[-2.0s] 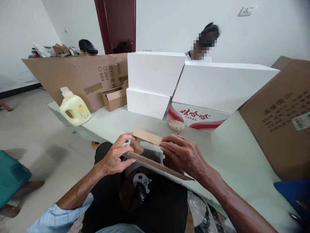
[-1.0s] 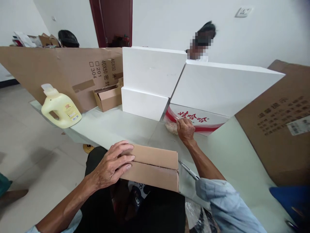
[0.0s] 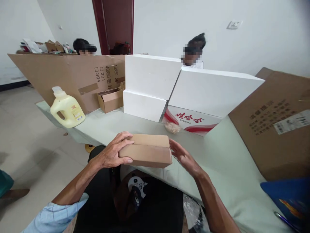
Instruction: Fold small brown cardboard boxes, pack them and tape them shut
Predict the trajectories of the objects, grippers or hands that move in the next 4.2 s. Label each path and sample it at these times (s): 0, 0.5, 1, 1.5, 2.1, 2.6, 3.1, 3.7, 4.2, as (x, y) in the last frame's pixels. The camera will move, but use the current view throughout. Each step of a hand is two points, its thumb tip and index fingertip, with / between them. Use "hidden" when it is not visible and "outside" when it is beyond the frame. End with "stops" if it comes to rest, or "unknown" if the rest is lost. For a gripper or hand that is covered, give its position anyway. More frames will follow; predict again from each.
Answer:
small brown cardboard box: (145, 150) (151, 154) (158, 162) (153, 164) (149, 169) (153, 167) (155, 164) (149, 162) (154, 160)
left hand: (132, 160)/(136, 143) (131, 155)/(138, 137) (134, 160)/(138, 127) (136, 142)/(137, 139) (149, 162)/(162, 150) (171, 163)/(168, 151) (156, 152)/(164, 136) (133, 143)/(139, 126) (122, 143)/(130, 141)
right hand: (176, 153)/(168, 138) (163, 176)/(166, 141) (167, 180)/(165, 154) (161, 182)/(167, 154) (156, 180)/(164, 155) (157, 177)/(164, 155) (159, 178)/(163, 157) (164, 179)/(155, 169) (165, 178)/(160, 170)

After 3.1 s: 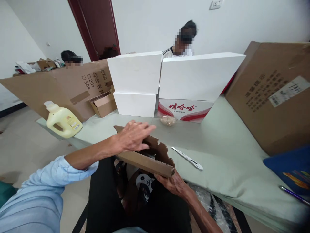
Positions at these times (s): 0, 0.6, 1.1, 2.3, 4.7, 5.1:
small brown cardboard box: (145, 157) (140, 156) (144, 154) (226, 106) (212, 110) (212, 110)
small brown cardboard box: (104, 105) (104, 105) (104, 105) (104, 105) (117, 125) (139, 157)
left hand: (148, 146)/(153, 130) (125, 141)/(129, 124) (115, 143)/(122, 140) (112, 145)/(112, 145) (96, 125)/(93, 130) (121, 143)/(120, 147)
right hand: (155, 171)/(157, 150) (159, 171)/(151, 163) (161, 170)/(157, 163) (222, 118)/(221, 119) (183, 137)/(194, 123) (156, 166)/(158, 142)

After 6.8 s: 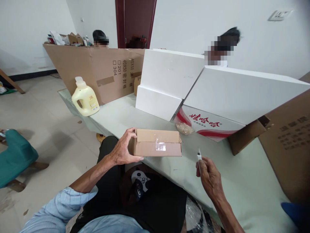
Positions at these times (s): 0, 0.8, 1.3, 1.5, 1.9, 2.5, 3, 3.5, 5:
small brown cardboard box: (157, 143) (159, 145) (160, 145) (160, 146) (157, 146) (156, 145) (158, 147) (152, 149) (207, 153)
white utility knife: (200, 161) (173, 153) (172, 149) (173, 149) (173, 147) (195, 164) hidden hidden hidden
left hand: (141, 157)/(136, 139) (143, 160)/(140, 140) (143, 160)/(140, 140) (144, 160)/(141, 140) (142, 160)/(140, 141) (138, 160)/(140, 138) (138, 159)/(142, 132) (129, 160)/(146, 136) (147, 129)/(140, 119)
right hand: (199, 160)/(196, 159) (175, 154)/(170, 151) (176, 152)/(174, 152) (176, 150)/(174, 152) (180, 148)/(175, 152) (194, 163)/(195, 167) (185, 156)/(184, 148) (164, 161)/(166, 152) (226, 182)/(223, 176)

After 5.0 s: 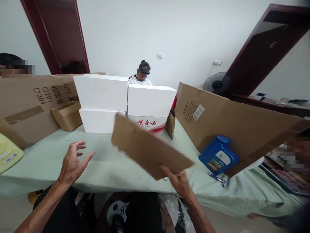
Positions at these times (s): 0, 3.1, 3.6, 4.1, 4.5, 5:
small brown cardboard box: (148, 148) hidden hidden (168, 123) stops
small brown cardboard box: (68, 116) (73, 113) (66, 136) (106, 169) (104, 167) (94, 170)
left hand: (93, 152)/(83, 144) (70, 112)/(67, 109) (38, 134)/(32, 138) unknown

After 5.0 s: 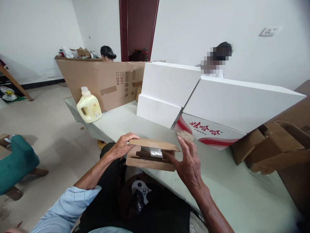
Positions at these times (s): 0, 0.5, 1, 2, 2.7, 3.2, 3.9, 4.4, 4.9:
small brown cardboard box: (152, 154) (151, 156) (153, 156) (156, 145) (157, 150) (157, 152) (162, 149) (166, 153) outside
left hand: (135, 145)/(140, 141) (136, 146)/(144, 143) (138, 151)/(143, 147) (139, 135)/(141, 137) (137, 135)/(140, 134) (134, 150)/(146, 143) (133, 139)/(130, 134) (141, 133)/(134, 125) (146, 156)/(144, 155)
right hand: (169, 150)/(175, 137) (165, 143)/(162, 148) (197, 128)/(194, 131) (182, 134)/(181, 131) (166, 150)/(166, 147) (164, 158)/(164, 147) (183, 151)/(190, 144) (181, 177)/(182, 179) outside

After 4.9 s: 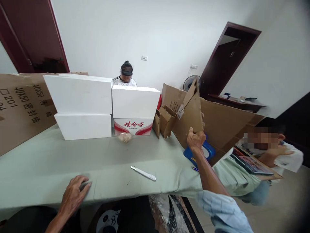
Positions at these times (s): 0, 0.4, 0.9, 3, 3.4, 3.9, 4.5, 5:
small brown cardboard box: (190, 116) (177, 122) (171, 123) (168, 122) stops
white utility knife: (143, 173) (143, 173) (143, 173) (131, 167) (124, 169) (128, 171) (128, 171) hidden
crumpled ball of clear tape: (125, 137) (125, 137) (125, 137) (125, 137) (125, 137) (125, 137) (112, 151) (102, 175)
left hand: (89, 182)/(88, 181) (89, 181)/(89, 183) (89, 181)/(89, 183) (82, 173)/(86, 173) (81, 174)/(85, 174) (81, 174)/(84, 175) (94, 167)/(93, 159) (96, 185)/(94, 167)
right hand: (190, 127)/(189, 128) (177, 129)/(177, 133) (168, 132)/(167, 134) (135, 171)/(137, 169) (126, 169)/(128, 170) (125, 152)/(129, 149) (113, 145)/(117, 144) (104, 168)/(104, 161)

